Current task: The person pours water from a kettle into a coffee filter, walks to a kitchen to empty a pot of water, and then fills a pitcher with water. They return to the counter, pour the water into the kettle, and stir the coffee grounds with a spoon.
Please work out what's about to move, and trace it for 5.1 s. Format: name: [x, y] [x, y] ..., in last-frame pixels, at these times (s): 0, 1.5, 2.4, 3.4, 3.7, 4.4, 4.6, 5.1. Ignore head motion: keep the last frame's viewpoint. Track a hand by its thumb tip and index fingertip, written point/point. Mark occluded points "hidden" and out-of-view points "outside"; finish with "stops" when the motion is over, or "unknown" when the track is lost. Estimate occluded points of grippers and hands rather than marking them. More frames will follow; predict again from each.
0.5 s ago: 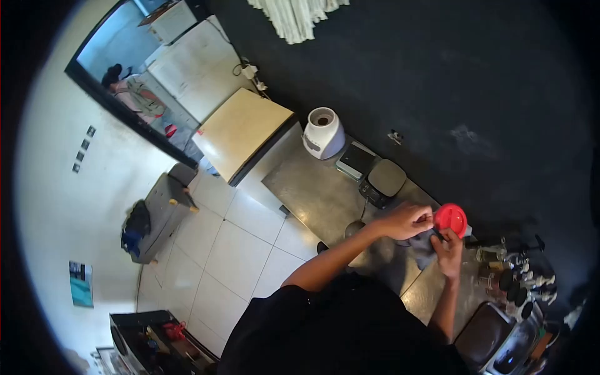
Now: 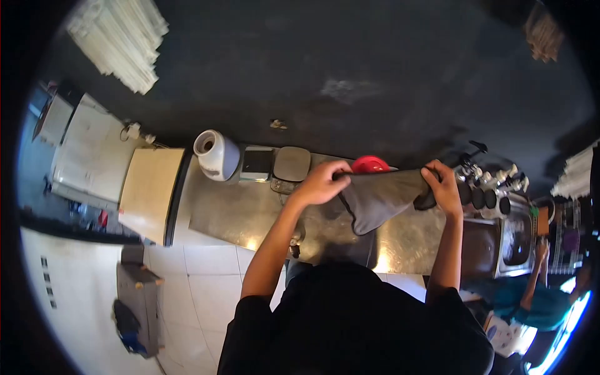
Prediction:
gray cloth: [380, 196] [370, 171] [370, 171] [370, 171] hidden hidden hidden hidden
metal gooseneck kettle: [296, 234] [296, 234] [292, 231] [288, 280] [289, 340] outside outside outside
left hand: [351, 180]/[349, 177] [346, 193]/[336, 185] [282, 233]/[273, 229] [279, 293]/[272, 293] [292, 358]/[291, 358] outside outside outside
right hand: [422, 171]/[425, 175] [367, 198]/[367, 193] [293, 249]/[291, 252] [301, 262]/[305, 265] [290, 325]/[295, 325] outside outside outside

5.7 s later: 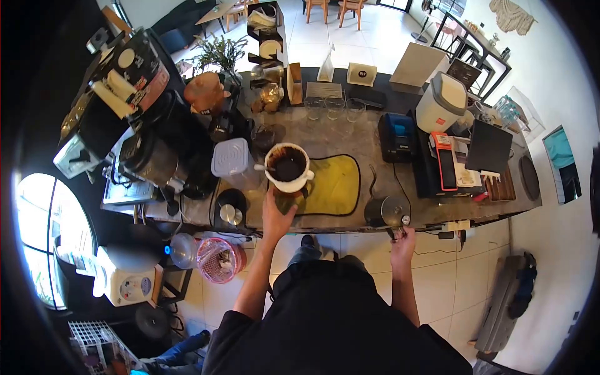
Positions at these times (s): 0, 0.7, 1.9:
metal gooseneck kettle: [389, 211] [387, 187] [366, 157]
white coffee dripper with filter: [287, 167] [294, 163] [297, 158]
left hand: [293, 207]/[276, 188] [305, 184]/[295, 172] [304, 191]/[296, 173]
right hand: [406, 226]/[405, 233] [404, 198]/[402, 202] [272, 167]/[273, 159]

